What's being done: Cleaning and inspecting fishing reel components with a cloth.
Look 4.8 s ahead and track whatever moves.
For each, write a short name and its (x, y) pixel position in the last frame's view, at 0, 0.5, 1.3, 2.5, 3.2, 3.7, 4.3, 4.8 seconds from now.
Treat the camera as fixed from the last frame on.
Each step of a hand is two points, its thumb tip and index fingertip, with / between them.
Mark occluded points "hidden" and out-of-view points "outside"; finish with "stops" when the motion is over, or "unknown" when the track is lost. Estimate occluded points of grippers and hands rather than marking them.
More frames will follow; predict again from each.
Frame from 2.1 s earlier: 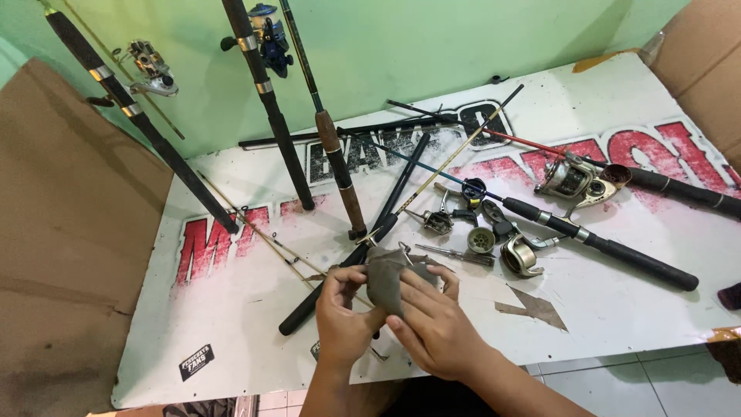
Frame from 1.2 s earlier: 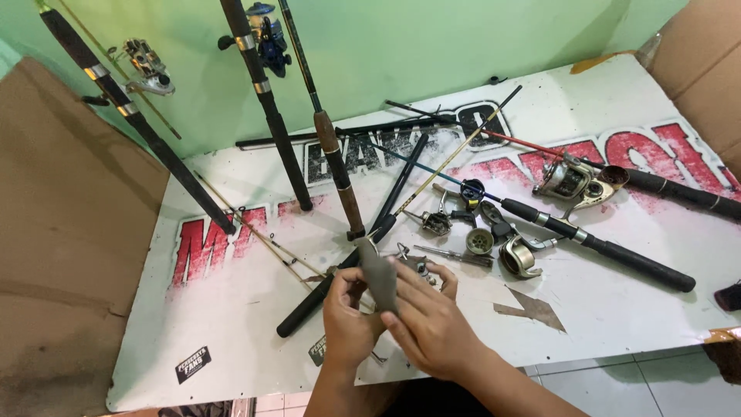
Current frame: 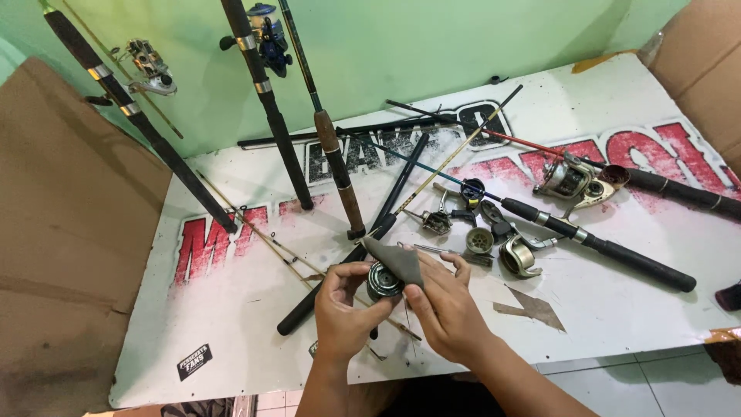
gray cleaning cloth: (397, 262) (380, 277) (379, 277) (391, 264) (393, 259) (391, 276) (385, 278) (378, 280)
dark reel spool with silver rings: (384, 279) (378, 282) (367, 286) (392, 293) (386, 281) (377, 284) (374, 287) hidden
left hand: (391, 302)/(367, 271) (388, 301)/(365, 268) (384, 299)/(358, 269) (397, 318)/(373, 282) (392, 305)/(367, 272) (392, 303)/(365, 273) (388, 305)/(365, 274) (396, 310)/(372, 274)
right hand: (410, 289)/(394, 270) (388, 309)/(371, 289) (389, 313)/(375, 297) (411, 284)/(386, 267) (408, 286)/(388, 276) (401, 309)/(385, 280) (394, 312)/(378, 290) (383, 311)/(371, 291)

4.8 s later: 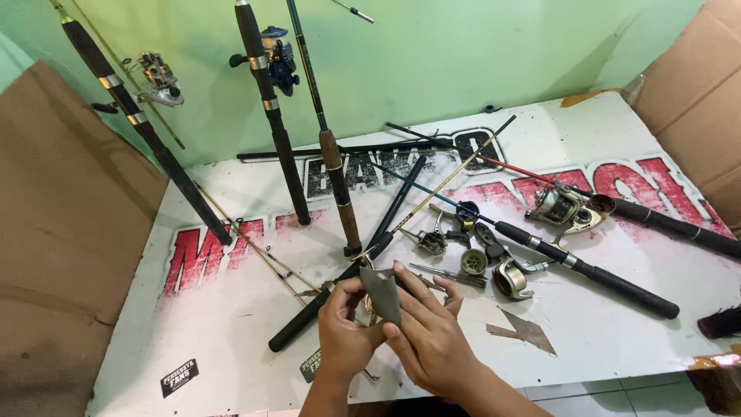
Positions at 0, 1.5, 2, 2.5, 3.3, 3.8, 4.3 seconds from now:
gray cleaning cloth: (382, 293) (395, 284) (404, 287) (407, 297) (397, 299) (400, 291) (398, 290)
dark reel spool with silver rings: hidden (393, 312) (390, 311) (379, 302) (382, 315) (389, 315) (391, 315)
left hand: (396, 324)/(374, 287) (397, 338)/(372, 305) (393, 341)/(371, 305) (386, 325)/(361, 296) (399, 334)/(371, 314) (399, 336)/(376, 314) (398, 341)/(376, 318)
right hand: (387, 324)/(374, 304) (410, 305)/(388, 279) (422, 305)/(399, 286) (413, 328)/(397, 297) (400, 321)/(383, 303) (402, 310)/(386, 288) (401, 308)/(386, 290)

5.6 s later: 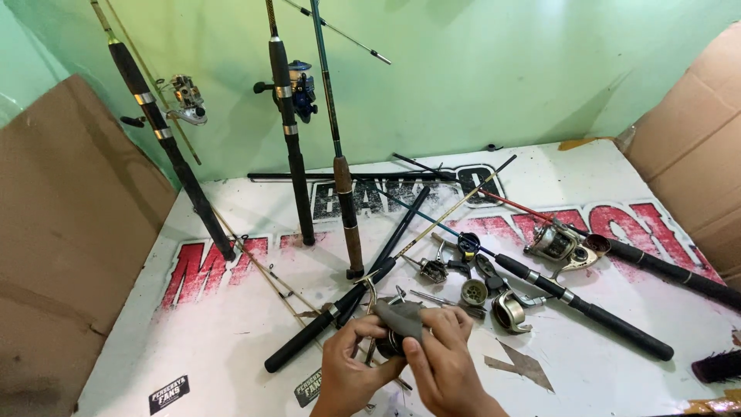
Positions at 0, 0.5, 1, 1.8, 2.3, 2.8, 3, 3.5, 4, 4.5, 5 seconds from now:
dark reel spool with silver rings: (390, 343) (387, 345) (396, 340) (391, 325) (388, 319) (377, 317) (379, 319) (383, 326) (395, 333) (398, 335) (396, 342)
left hand: (406, 360)/(383, 339) (407, 362)/(388, 344) (407, 362)/(386, 338) (394, 352)/(369, 327) (393, 343)/(368, 320) (388, 339)/(365, 320) (389, 342)/(372, 323) (390, 345)/(366, 324) (398, 360)/(375, 334) (403, 360)/(379, 334) (402, 364)/(381, 337)
right hand: (407, 340)/(396, 330) (401, 344)/(399, 347) (413, 333)/(406, 329) (418, 334)/(403, 316) (417, 337)/(401, 328) (402, 355)/(388, 335) (392, 354)/(382, 339) (422, 345)/(403, 315) (422, 328)/(397, 308) (422, 326)/(396, 310) (412, 332)/(391, 309)

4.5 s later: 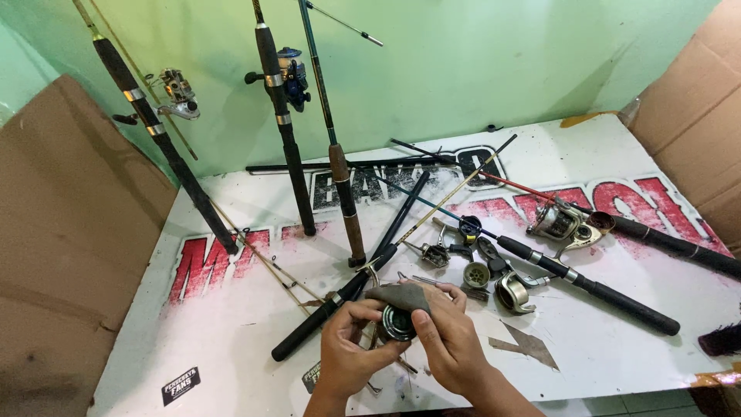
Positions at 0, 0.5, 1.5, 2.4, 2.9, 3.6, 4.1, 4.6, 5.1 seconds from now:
gray cleaning cloth: (402, 297) (398, 302) (411, 317) (414, 317) (401, 299) (394, 320) (415, 310) (416, 322) (413, 330)
dark reel spool with silver rings: (397, 322) (395, 328) (382, 310) (383, 312) (393, 319) (379, 308) (383, 301) (396, 305) (394, 312)
left hand: (402, 347)/(377, 322) (402, 350)/(380, 325) (390, 333)/(365, 312) (389, 336)/(367, 312) (395, 343)/(373, 320) (395, 341)/(365, 308) (373, 320)/(373, 289) (386, 339)/(372, 303) (383, 344)/(375, 308)
right hand: (418, 312)/(392, 297) (409, 318)/(387, 297) (416, 335)/(396, 311) (420, 326)/(400, 308) (410, 319)/(388, 300) (396, 341)/(387, 339) (423, 327)/(405, 304) (417, 330)/(410, 352) (414, 339)/(409, 359)

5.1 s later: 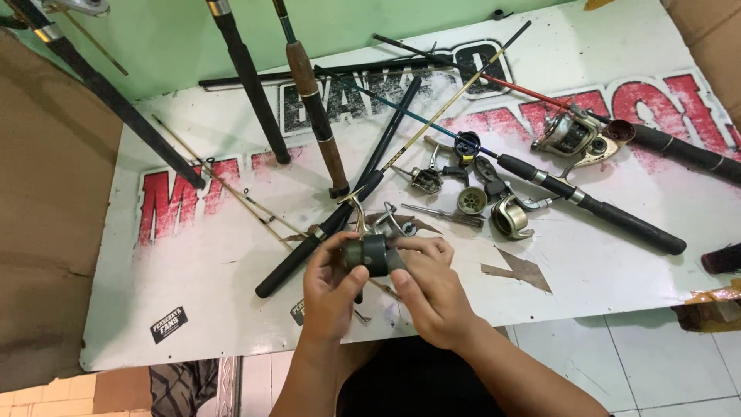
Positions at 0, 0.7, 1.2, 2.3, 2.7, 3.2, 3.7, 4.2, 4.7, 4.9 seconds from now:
gray cleaning cloth: (395, 262) (431, 257) (483, 236) (450, 242) (458, 237) (445, 236) (411, 244) (411, 253) (417, 248) (421, 246)
dark reel spool with silver rings: (367, 254) (353, 236) (407, 196) (402, 217) stops
silver reel body with crank: hidden (366, 245) hidden (367, 239) (359, 239) (341, 241) (359, 258) (355, 267) (362, 262) (367, 261)
silver reel rotor with bail wire: (388, 225) (388, 225) hidden (387, 231) (378, 227) (358, 218) (375, 247) (376, 260) (382, 251) (386, 249)
left hand: (364, 275)/(354, 236) (360, 252)/(337, 214) (414, 215)/(413, 173) (382, 257)/(377, 219) (381, 254)/(368, 220) (353, 255)/(350, 225) (379, 278)/(366, 241) (381, 285)/(372, 249) (383, 271)/(377, 237) (385, 270)/(379, 232)
right hand: (396, 273)/(391, 292) (464, 230)/(432, 231) (527, 219)/(494, 217) (481, 222)/(453, 223) (460, 226)/(450, 211) (453, 216)/(444, 212) (393, 262)/(386, 230) (397, 273)/(379, 244) (399, 265)/(389, 238) (403, 264)/(391, 234)

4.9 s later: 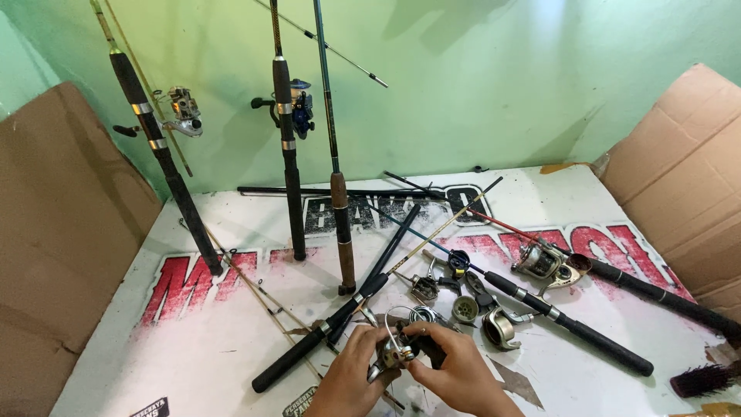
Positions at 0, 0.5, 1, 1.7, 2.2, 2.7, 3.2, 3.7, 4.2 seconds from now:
gray cleaning cloth: (431, 350) (432, 346) (433, 350) (435, 359) (437, 361) (472, 337) (461, 361) (454, 359) (426, 354)
silver reel body with crank: (377, 364) (382, 357) (372, 347) (373, 342) (373, 345) (341, 328) (368, 328) (369, 330) (388, 319)
silver reel rotor with bail wire: (397, 352) (400, 344) (398, 345) (405, 334) (408, 335) (447, 310) (437, 333) (430, 337) (391, 342)
left hand: (395, 374)/(391, 334) (397, 367)/(393, 329) (381, 361)/(385, 325) (383, 356)/(378, 333) (387, 358)/(382, 334) (352, 333)/(345, 312) (380, 332)/(364, 327) (373, 331)/(363, 326) (379, 353)/(378, 319)
right hand: (415, 367)/(404, 336) (415, 361)/(410, 331) (412, 359)/(408, 326) (415, 349)/(416, 317) (418, 347)/(420, 321) (448, 327)/(452, 298) (441, 347)/(441, 321) (432, 351)/(432, 330) (400, 358)/(398, 335)

